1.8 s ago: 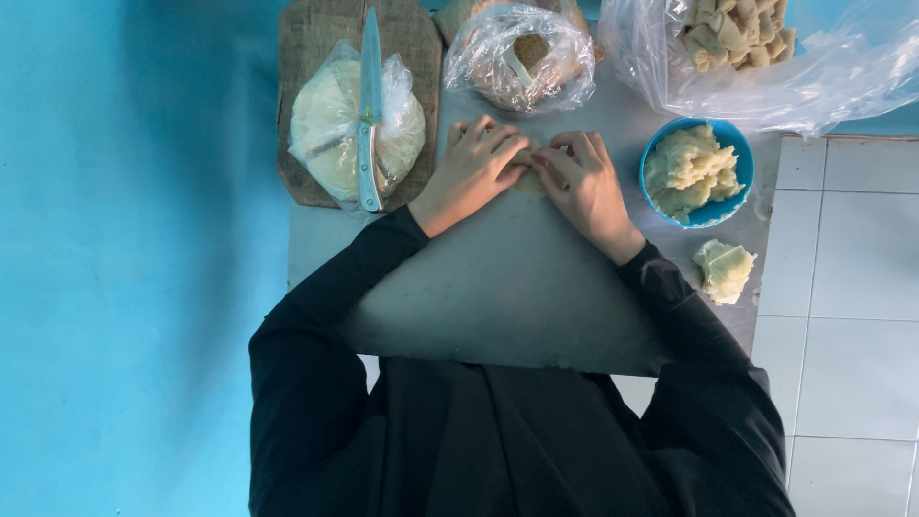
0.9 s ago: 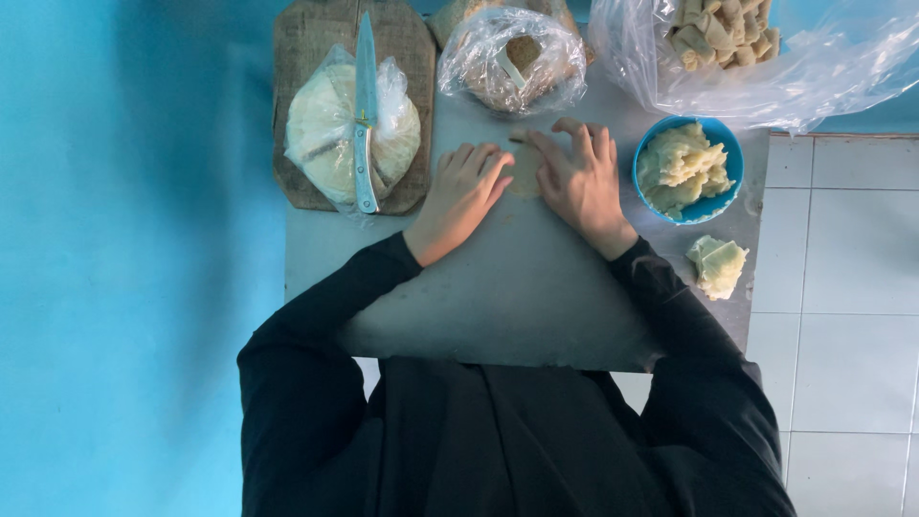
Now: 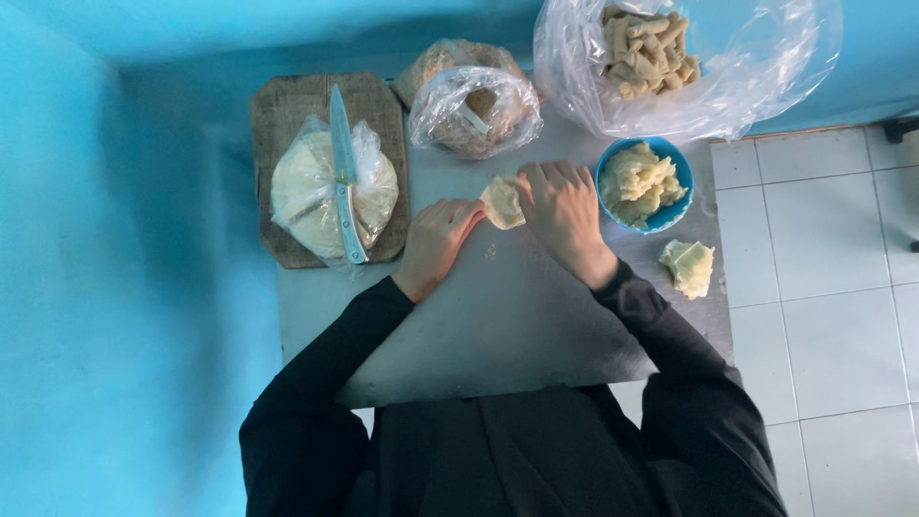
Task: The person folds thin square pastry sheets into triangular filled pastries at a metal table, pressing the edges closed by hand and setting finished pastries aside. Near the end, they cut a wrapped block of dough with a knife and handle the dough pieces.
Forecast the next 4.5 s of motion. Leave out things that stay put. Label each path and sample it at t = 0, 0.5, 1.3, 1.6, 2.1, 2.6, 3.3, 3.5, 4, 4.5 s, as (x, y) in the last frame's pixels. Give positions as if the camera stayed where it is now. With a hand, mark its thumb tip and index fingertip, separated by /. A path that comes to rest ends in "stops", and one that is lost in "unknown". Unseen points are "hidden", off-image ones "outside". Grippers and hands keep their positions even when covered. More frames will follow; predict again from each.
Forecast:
small rolled pastry: (523, 178) (660, 36) hidden hidden hidden hidden hidden hidden hidden hidden
pale plastic spoon: (472, 119) (472, 119) (475, 109) (484, 105) (501, 98) (501, 95) (534, 142) (533, 196) (529, 206) (528, 212)
right hand: (518, 188)/(523, 173) (642, 42)/(650, 25) (474, 117)/(475, 96) (508, 110)/(487, 71) (506, 106)/(499, 94) (510, 94)/(502, 86) (577, 152)/(562, 150) (573, 202)/(559, 198) (568, 224)/(556, 212) (567, 237)/(554, 222)

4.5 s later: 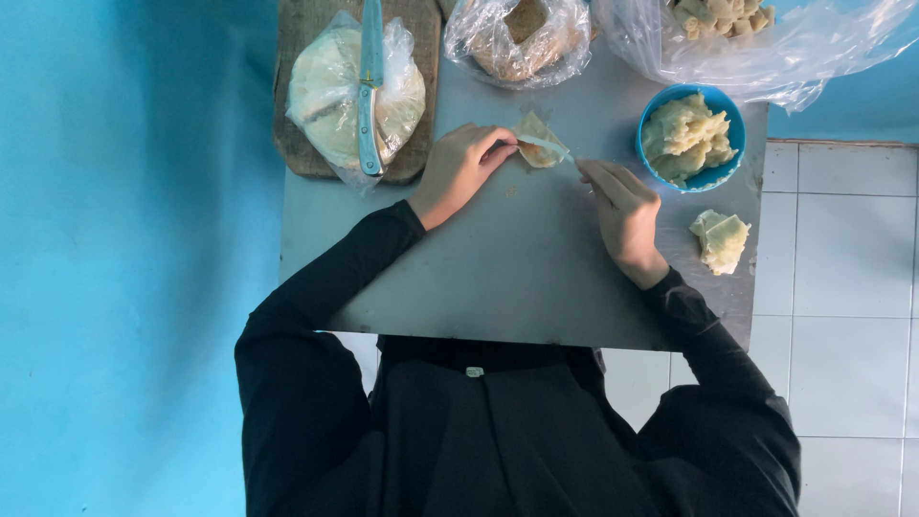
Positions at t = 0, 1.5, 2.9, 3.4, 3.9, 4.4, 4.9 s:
pale plastic spoon: (554, 149) (561, 161) (526, 40) stops
right hand: (593, 178)/(583, 158) (602, 170)/(591, 162) (543, 56)/(552, 21) (568, 152)/(566, 138) (562, 141)/(563, 128) (548, 150)/(548, 137) (554, 162)/(538, 140)

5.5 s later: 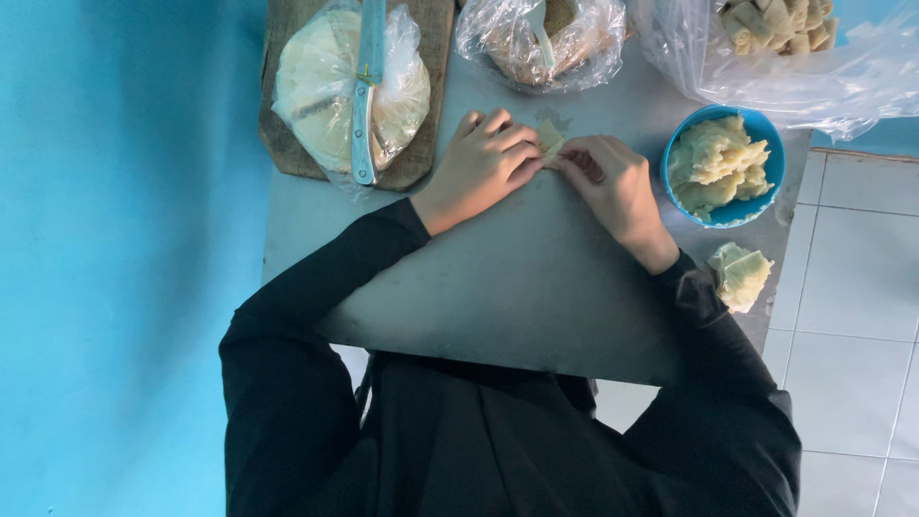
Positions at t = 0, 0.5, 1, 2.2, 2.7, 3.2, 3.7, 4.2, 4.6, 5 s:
thin pastry sheet: (549, 148) (549, 144) (546, 147) (546, 143) (548, 142) (551, 138) (553, 138) (547, 135) (544, 132) (543, 127)
left hand: (536, 168)/(532, 158) (536, 158)/(527, 148) (535, 161)/(527, 152) (535, 145)/(526, 132) (540, 158)/(529, 143) (541, 153)/(534, 136) (541, 144)/(528, 137) (541, 138)/(538, 129) (539, 145)/(536, 127) (539, 140)/(534, 119)
right hand: (559, 165)/(566, 149) (560, 162)/(566, 150) (567, 165)/(563, 151) (569, 149)/(566, 139) (562, 162)/(567, 148) (559, 156)/(553, 140) (569, 144)/(557, 127) (558, 146)/(558, 129) (558, 140)/(558, 123) (566, 147)/(557, 121)

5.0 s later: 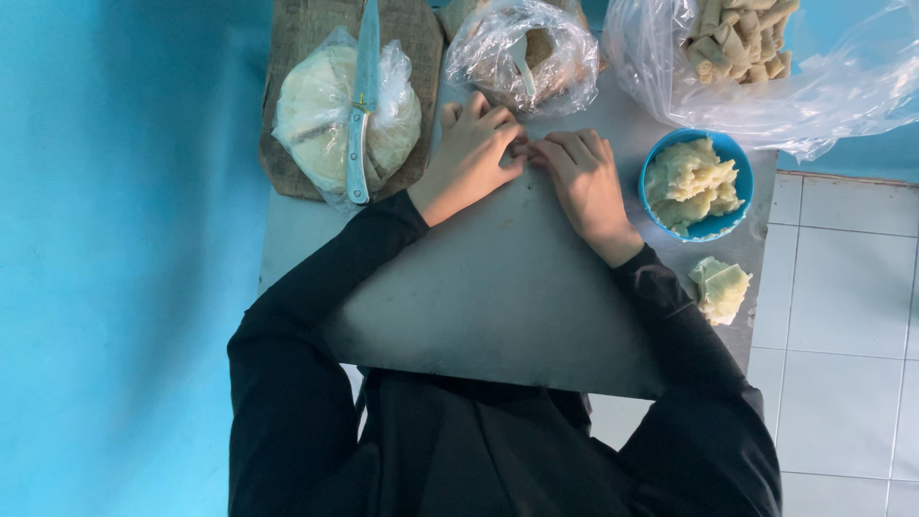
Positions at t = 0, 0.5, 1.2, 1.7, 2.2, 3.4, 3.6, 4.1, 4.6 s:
knife with pale blue handle: (363, 103) (363, 103) (363, 103) (363, 103) (363, 103) (359, 59) outside (368, 45) (373, 42)
plastic bag of pale pastry sheets: (347, 116) (347, 116) (347, 116) (347, 116) (347, 116) (347, 116) (347, 116) (323, 113) (319, 122)
left hand: (522, 162)/(517, 142) (523, 143)/(525, 122) (495, 204)/(498, 194) (488, 213)/(493, 206) (490, 211)/(493, 203) (304, 107)/(298, 90) (338, 80)/(304, 51) (365, 115)/(355, 104) (366, 120)/(312, 75)
right hand: (548, 167)/(538, 143) (545, 156)/(538, 136) (526, 146)/(522, 132) (647, 161)/(630, 155) (627, 83)/(636, 63) (391, 148)/(381, 109) (451, 53)/outside (413, 91)/(390, 61) (386, 111)/(359, 63)

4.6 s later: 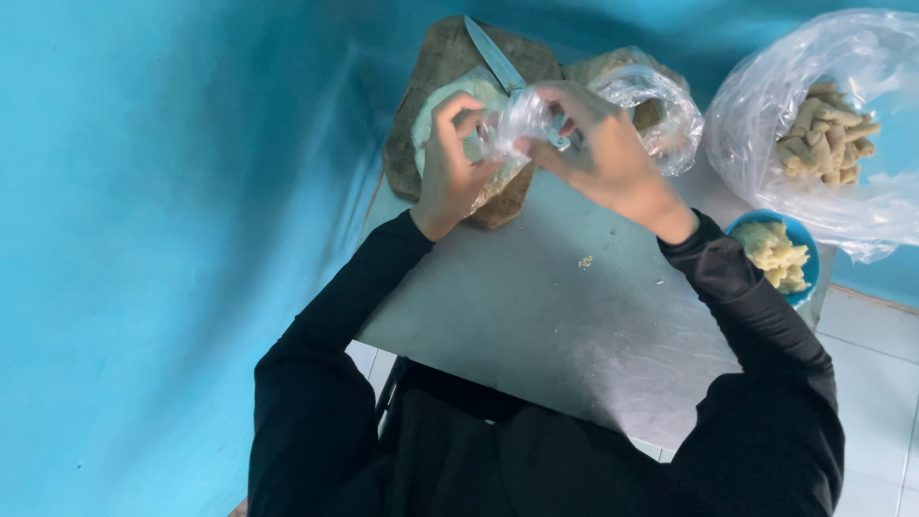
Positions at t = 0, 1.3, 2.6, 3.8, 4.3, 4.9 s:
left hand: (514, 148)/(484, 103) (516, 175)/(492, 156) (492, 199)/(479, 196) (501, 233)/(484, 227) stops
right hand: (539, 144)/(533, 102) outside (640, 87)/(607, 81) (530, 167)/(496, 132) (527, 160)/(491, 135) (535, 154)/(507, 144)

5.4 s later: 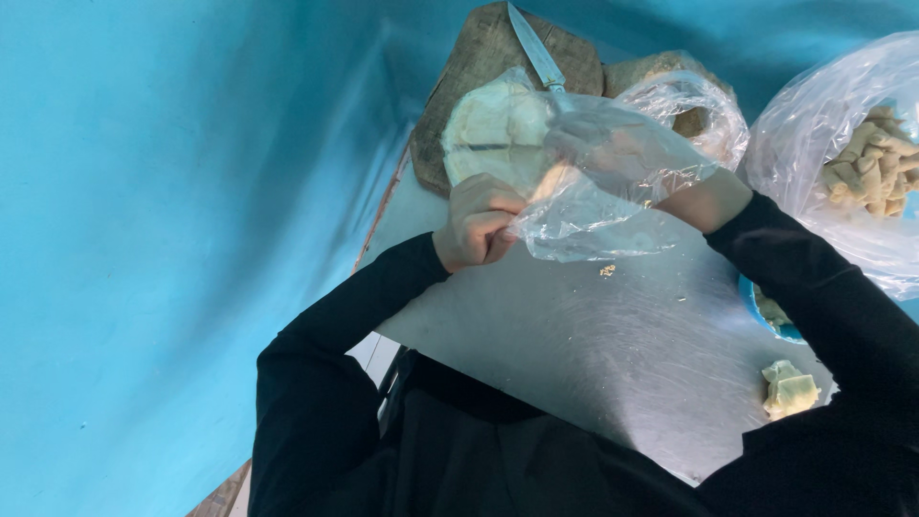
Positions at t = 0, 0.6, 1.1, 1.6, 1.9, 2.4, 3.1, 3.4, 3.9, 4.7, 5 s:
plastic bag of pale pastry sheets: (504, 148) (510, 145) (509, 144) (512, 145) (504, 148) (508, 159) (507, 166) (503, 160) (509, 154) (524, 164) (528, 177)
wedge-shaped stack of pastry sheets: (549, 172) (557, 163) (560, 184) (593, 193) (823, 232) (705, 228) (597, 224) (582, 206) (590, 169) (664, 310) (643, 320)
left hand: (523, 229)/(508, 223) (554, 250)/(525, 166) (529, 187)/(545, 146) (552, 216)/(535, 123) (519, 152)/(534, 129) (575, 141)/(599, 122) (550, 136)/(547, 128) (552, 133)/(531, 146) (538, 156)/(525, 132) (553, 158)/(553, 148) (653, 305)/(665, 255)
right hand: (580, 160)/(550, 136) (607, 149)/(592, 127) (596, 174)/(578, 147) (621, 193)/(625, 167) (745, 210)/(731, 157) (613, 150)/(582, 118) (561, 178)/(536, 124) (552, 158)/(549, 124) (561, 141)/(540, 123) (668, 305)/(698, 263) (649, 317)/(673, 287)

